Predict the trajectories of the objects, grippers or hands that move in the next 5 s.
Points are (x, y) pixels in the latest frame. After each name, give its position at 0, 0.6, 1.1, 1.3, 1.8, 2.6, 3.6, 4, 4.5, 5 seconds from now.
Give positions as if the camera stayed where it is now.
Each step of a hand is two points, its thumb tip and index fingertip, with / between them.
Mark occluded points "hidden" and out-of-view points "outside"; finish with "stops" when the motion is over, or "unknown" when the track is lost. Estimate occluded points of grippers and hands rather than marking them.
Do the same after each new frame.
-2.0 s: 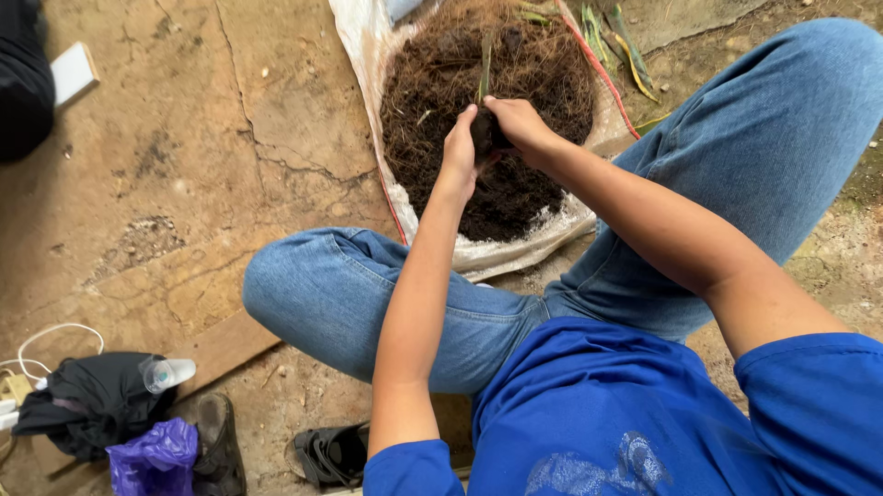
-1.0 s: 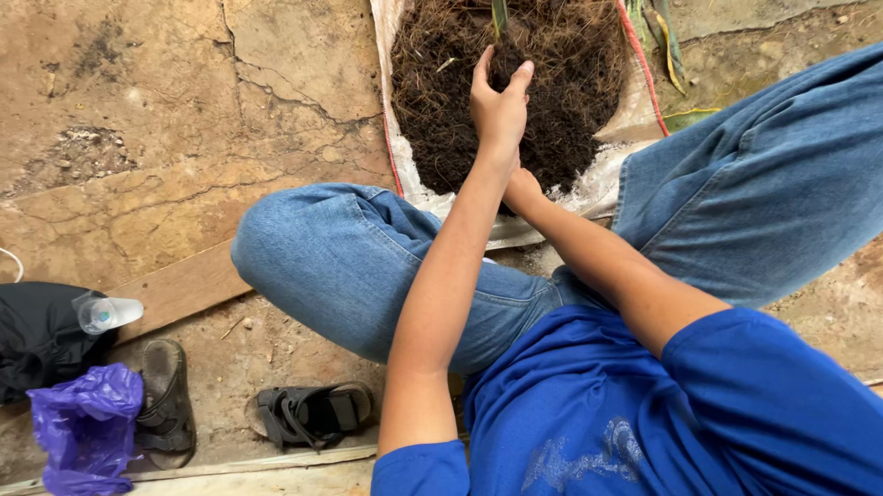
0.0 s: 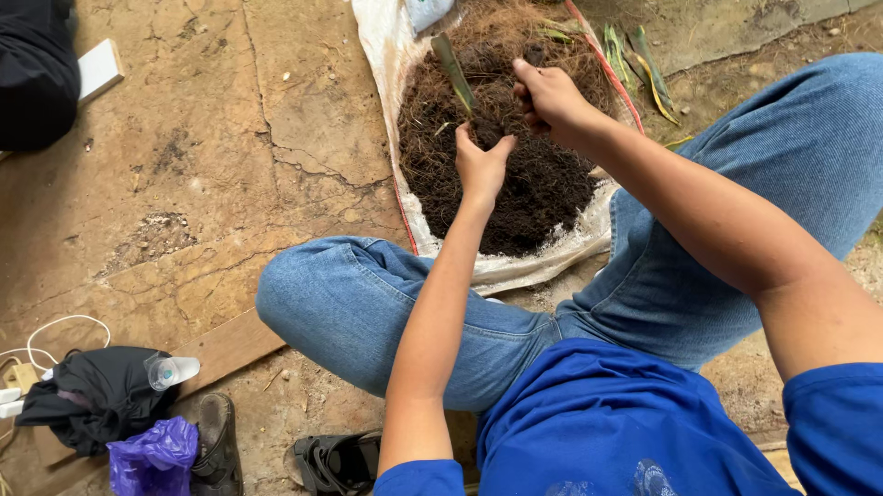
green leaf cutting with soil ball: (479, 123) (487, 110) (461, 119) (451, 128) (446, 126) (465, 111) (470, 91) (507, 96) (480, 98) (464, 114)
left hand: (511, 139)/(477, 126) (486, 104)/(500, 134) (479, 112)/(480, 122) (446, 109)/(450, 119) (458, 113)/(457, 117) (490, 101)/(478, 105) (438, 100)/(489, 88) (450, 108)/(455, 106) (467, 104)/(501, 98) (483, 105)/(483, 104)
right hand: (518, 63)/(525, 95) (523, 63)/(525, 97) (503, 99)/(515, 130) (476, 145)/(478, 152) (475, 151)/(473, 146) (533, 69)/(521, 99) (463, 97)/(474, 71) (492, 103)/(497, 86) (489, 107)/(488, 83) (509, 93)/(494, 74)

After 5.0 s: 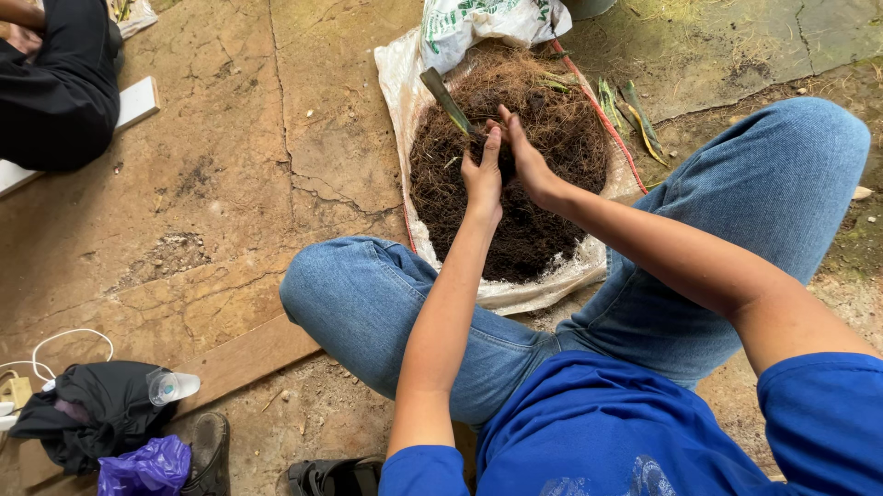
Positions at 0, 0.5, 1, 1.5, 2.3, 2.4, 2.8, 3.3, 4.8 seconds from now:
green leaf cutting with soil ball: (477, 141) (499, 140) (482, 140) (473, 141) (490, 145) (490, 148) (491, 147) stops
left hand: (495, 132)/(493, 135) (512, 134)/(512, 145) (490, 131)/(496, 147) (478, 133)/(495, 145) (500, 135)/(510, 147) (499, 139)/(508, 149) (480, 140)/(516, 152) (478, 143)/(497, 153) (479, 139)/(485, 149)
right hand: (518, 121)/(504, 109) (542, 114)/(505, 143) (504, 244)/(535, 210) (522, 221)/(520, 207) (542, 132)/(528, 150) (535, 138)/(525, 154) (531, 133)/(527, 147) (548, 121)/(544, 140) (546, 109)/(543, 131)

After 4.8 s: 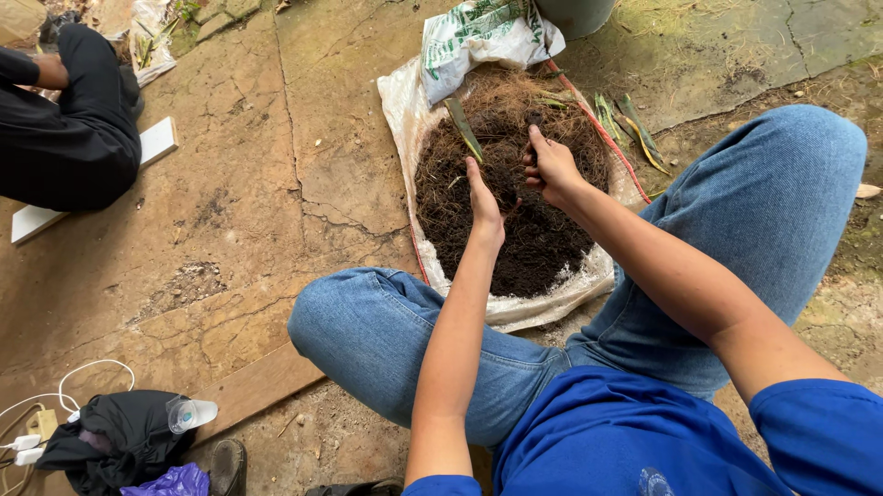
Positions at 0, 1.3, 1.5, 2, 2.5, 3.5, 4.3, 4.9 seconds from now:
green leaf cutting with soil ball: (488, 168) (468, 155) (465, 164) (472, 170) (494, 156) (458, 165) (468, 200) (471, 196)
left hand: (469, 163)/(478, 169) (463, 159)/(482, 157) (462, 164)/(480, 168) (479, 165)/(484, 169) (497, 157)/(493, 155) (453, 164)/(472, 165) (466, 188)/(482, 192) (461, 189)/(478, 194)
right hand: (533, 128)/(533, 150) (477, 186)/(479, 153) (468, 195)/(475, 157) (494, 158)/(486, 162) (504, 153)/(496, 170) (481, 185)/(469, 160) (516, 276)/(527, 244) (516, 272)/(516, 266)

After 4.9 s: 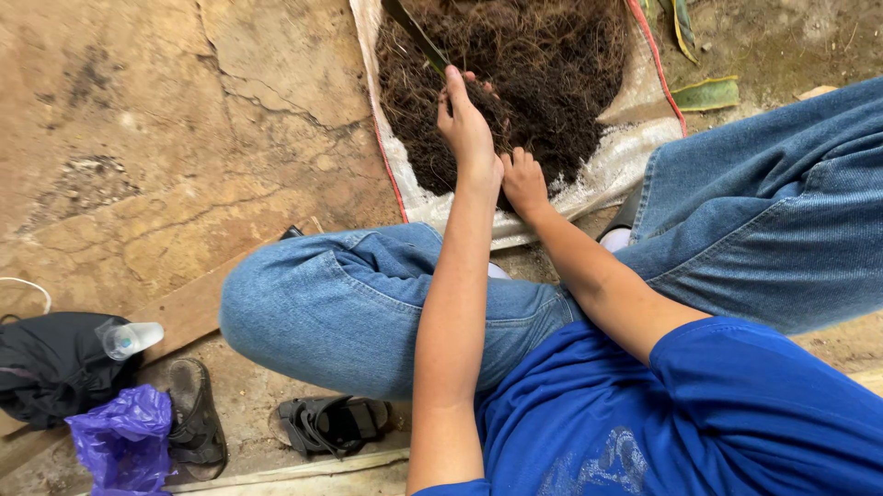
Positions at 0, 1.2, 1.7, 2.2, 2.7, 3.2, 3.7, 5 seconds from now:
green leaf cutting with soil ball: (462, 83) (490, 59) (496, 57) (499, 53) (498, 52) (478, 64) (485, 71) (469, 79)
left hand: (448, 73)/(472, 79) (489, 53)/(508, 61) (487, 55)/(508, 58) (499, 52)/(502, 55) (493, 42)/(488, 45) (494, 40)/(474, 58) (508, 61)/(474, 64) (491, 65)/(479, 68)
right hand: (504, 169)/(504, 159) outside/(546, 32) (553, 16)/(537, 9) (536, 9)/(517, 26) (539, 16)/(520, 17) (509, 59)/(501, 35) (541, 22)/(518, 34) (539, 99)/(543, 67)

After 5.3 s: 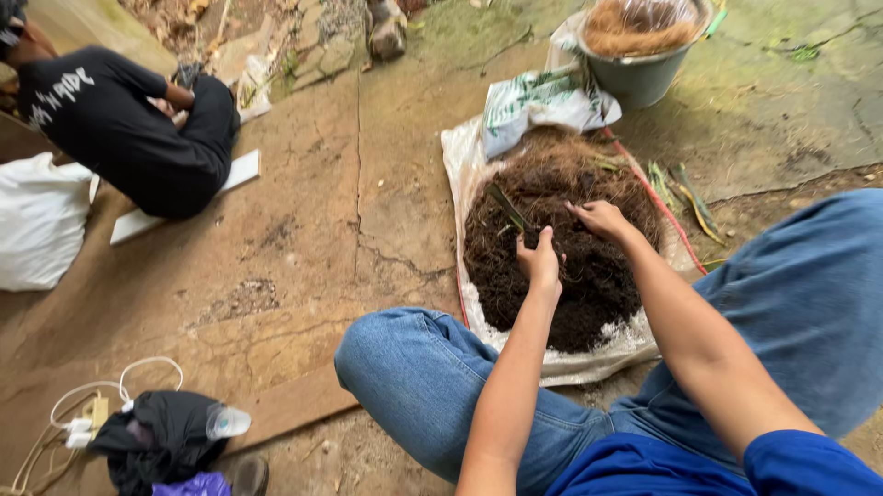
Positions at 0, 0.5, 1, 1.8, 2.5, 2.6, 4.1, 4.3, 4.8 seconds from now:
left hand: (548, 230)/(521, 235) (545, 232)/(524, 236) (542, 224)/(513, 237) (548, 224)/(538, 227) (542, 221)/(516, 231) (542, 220)/(518, 228) (544, 220)/(537, 220) (541, 219)/(538, 222) (501, 221)/(508, 230)
right hand: (566, 206)/(581, 220) (542, 222)/(551, 223) (576, 215)/(573, 230) (561, 199)/(558, 212) (557, 183)/(553, 191) (557, 181)/(555, 189) (554, 218)/(544, 203) stops

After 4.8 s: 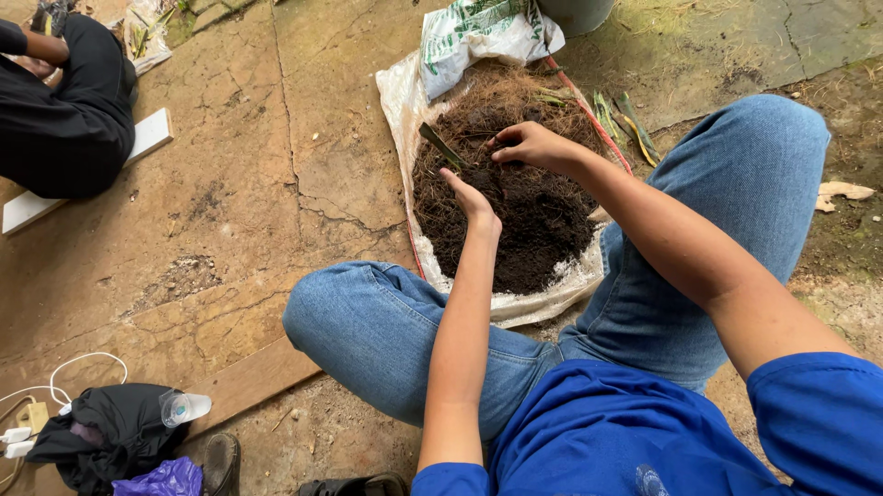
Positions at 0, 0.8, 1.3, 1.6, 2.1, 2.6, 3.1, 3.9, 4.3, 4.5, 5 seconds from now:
green leaf cutting with soil ball: (472, 176) (475, 175) (465, 177) (464, 167) (469, 169) (466, 162) (458, 166) (455, 164) (456, 170) (457, 175) (464, 177)
left hand: (442, 170)/(453, 179) (455, 171)/(480, 169) (433, 168)/(469, 160) (451, 154)/(475, 167) (452, 154)/(474, 157) (451, 154)/(476, 169) (454, 153)/(472, 163) (453, 144)/(468, 165) (465, 150)/(465, 172) (467, 154)/(464, 177) (460, 160)/(460, 181)
right hand: (496, 158)/(490, 148) (484, 157)/(479, 146) (479, 180)/(460, 161) (479, 177)/(465, 163) (480, 176)/(475, 165) (481, 171)/(484, 162) (503, 182)/(472, 157) (498, 172)/(469, 144) (513, 175)/(499, 159) (520, 229)/(521, 215) (525, 277)/(510, 253)

